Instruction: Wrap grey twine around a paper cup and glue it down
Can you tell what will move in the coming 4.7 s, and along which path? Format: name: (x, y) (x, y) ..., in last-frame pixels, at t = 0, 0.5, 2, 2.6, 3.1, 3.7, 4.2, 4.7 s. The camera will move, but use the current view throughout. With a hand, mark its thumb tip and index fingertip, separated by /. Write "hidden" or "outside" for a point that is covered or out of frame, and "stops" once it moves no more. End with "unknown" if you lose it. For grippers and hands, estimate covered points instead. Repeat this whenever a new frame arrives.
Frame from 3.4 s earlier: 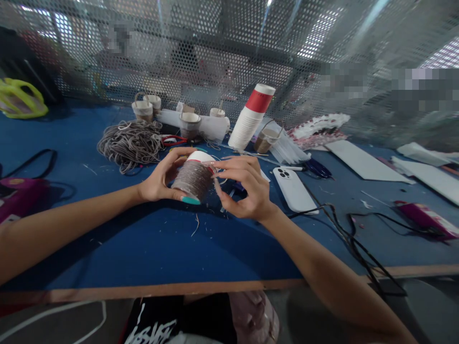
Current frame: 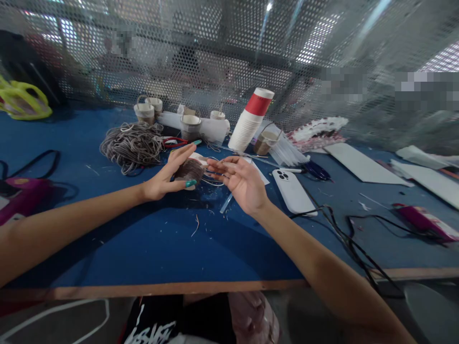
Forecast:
left hand: (188, 186)/(196, 149) (193, 172)/(183, 149) (192, 169)/(183, 139) (190, 168)/(181, 137) (192, 167)/(182, 137) (186, 168)/(192, 144) (185, 165)/(193, 143) (177, 145)/(174, 150)
right hand: (228, 164)/(225, 163) (212, 175)/(216, 171) (212, 184)/(216, 174) (212, 184)/(216, 175) (213, 184)/(217, 175) (211, 187)/(215, 177) (211, 190)/(206, 183) (239, 155)/(252, 148)

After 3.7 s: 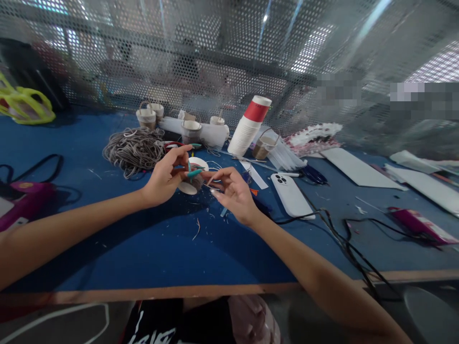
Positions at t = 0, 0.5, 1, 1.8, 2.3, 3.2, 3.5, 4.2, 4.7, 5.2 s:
twine-wrapped paper cup: (193, 177) (193, 177) (193, 177) (193, 177) (194, 176) (187, 166) (187, 160) (171, 144) (194, 166) (195, 170)
blue hot glue gun: hidden (254, 186) (254, 186) (245, 184) (253, 151) (255, 165) (263, 163) (261, 164) (247, 178) (242, 179)
left hand: (188, 172)/(193, 149) (186, 169)/(194, 148) (179, 150)/(176, 154) (172, 150)/(169, 155) (194, 186)/(193, 150) (192, 184)/(180, 151) (190, 176)/(174, 150) (173, 170)/(160, 135) (186, 182)/(193, 147) (189, 185)/(194, 148)
right hand: (212, 191)/(216, 182) (212, 194)/(207, 187) (239, 160)/(251, 154) (245, 198)/(249, 193) (241, 164)/(249, 160) (239, 166)/(228, 179) (248, 164)/(240, 176) (251, 163)/(240, 182) (220, 181)/(230, 197) (222, 186)/(232, 199)

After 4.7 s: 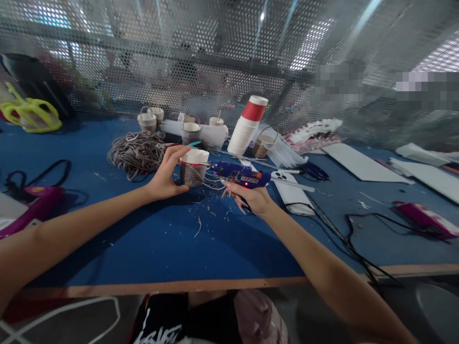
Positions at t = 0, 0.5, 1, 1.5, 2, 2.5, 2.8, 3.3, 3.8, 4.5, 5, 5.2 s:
left hand: (188, 182)/(192, 148) (190, 185)/(194, 149) (191, 185)/(197, 152) (191, 187)/(194, 155) (191, 188)/(192, 154) (192, 187)/(190, 154) (193, 188)/(188, 155) (192, 188)/(185, 154) (192, 188)/(182, 153) (191, 188)/(179, 153) stops
right hand: (220, 181)/(230, 196) (222, 185)/(232, 198) (223, 186)/(230, 197) (224, 187)/(233, 198) (226, 187)/(232, 195) (228, 185)/(236, 195) (228, 185)/(238, 199) (230, 185)/(239, 198) (231, 184)/(239, 196) stops

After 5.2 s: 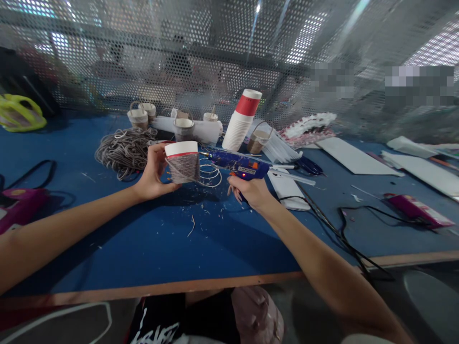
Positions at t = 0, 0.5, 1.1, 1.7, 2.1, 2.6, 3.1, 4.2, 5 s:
twine-wrapped paper cup: (183, 162) (184, 163) (184, 163) (184, 163) (183, 162) (182, 164) (188, 172) (186, 179) (185, 181)
blue hot glue gun: (241, 165) (242, 167) (240, 167) (241, 166) (240, 164) (229, 178) (223, 172) stops
left hand: (182, 187)/(169, 150) (184, 186)/(171, 151) (185, 186)/(172, 151) (183, 187)/(170, 150) (182, 187)/(169, 149) (183, 184)/(176, 142) (185, 188)/(187, 148) stops
right hand: (227, 179)/(233, 191) (226, 181)/(237, 196) (226, 180)/(239, 198) (227, 180)/(238, 195) (227, 177)/(235, 188) (221, 190)/(230, 175) (206, 190)/(211, 175) (214, 184)/(219, 170) (212, 199)/(196, 176)

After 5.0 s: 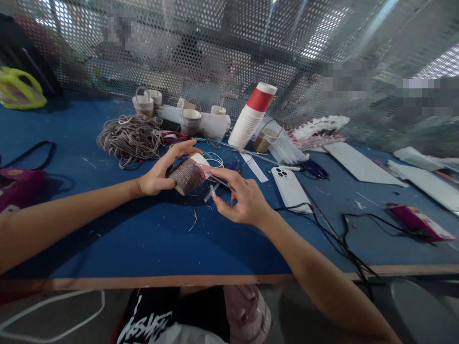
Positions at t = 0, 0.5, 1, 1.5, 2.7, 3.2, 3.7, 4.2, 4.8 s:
twine-wrapped paper cup: (190, 174) (187, 168) (187, 168) (186, 167) (188, 164) (186, 162) (186, 161) (183, 157) (188, 163)
left hand: (181, 186)/(196, 140) (177, 177)/(192, 137) (178, 176)/(192, 137) (174, 172)/(190, 137) (164, 171)/(187, 138) (164, 168)/(187, 136) (166, 164)/(187, 135) (163, 158)/(184, 134) (167, 161)/(192, 144)
right hand: (217, 195)/(203, 170) (218, 192)/(204, 171) (216, 194)/(202, 175) (219, 191)/(205, 181) (216, 192)/(209, 181) (215, 193)/(209, 185) (215, 191)/(211, 184) (215, 192)/(209, 186) (218, 190)/(220, 173)

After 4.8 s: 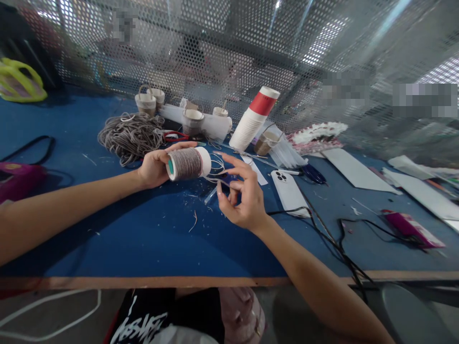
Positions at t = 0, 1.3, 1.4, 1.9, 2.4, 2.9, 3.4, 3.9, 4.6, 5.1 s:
twine-wrapped paper cup: (189, 163) (187, 159) (186, 159) (185, 156) (184, 149) (188, 156) (186, 153) (185, 151) (189, 156) (186, 152)
left hand: (168, 161)/(194, 145) (166, 154)/(195, 139) (164, 155)/(193, 137) (166, 153)/(188, 133) (165, 152)/(187, 142) (170, 157)/(195, 140) (170, 153)/(190, 133) (169, 153)/(187, 131) (170, 157)/(193, 138) (167, 154)/(190, 134)
right hand: (219, 191)/(222, 174) (214, 195)/(212, 188) (213, 197)/(212, 191) (212, 195)/(213, 192) (219, 192)/(217, 187) (212, 199)/(210, 187) (208, 197)/(206, 188) (206, 197)/(200, 185) (214, 197)/(211, 186) (205, 200)/(201, 192)

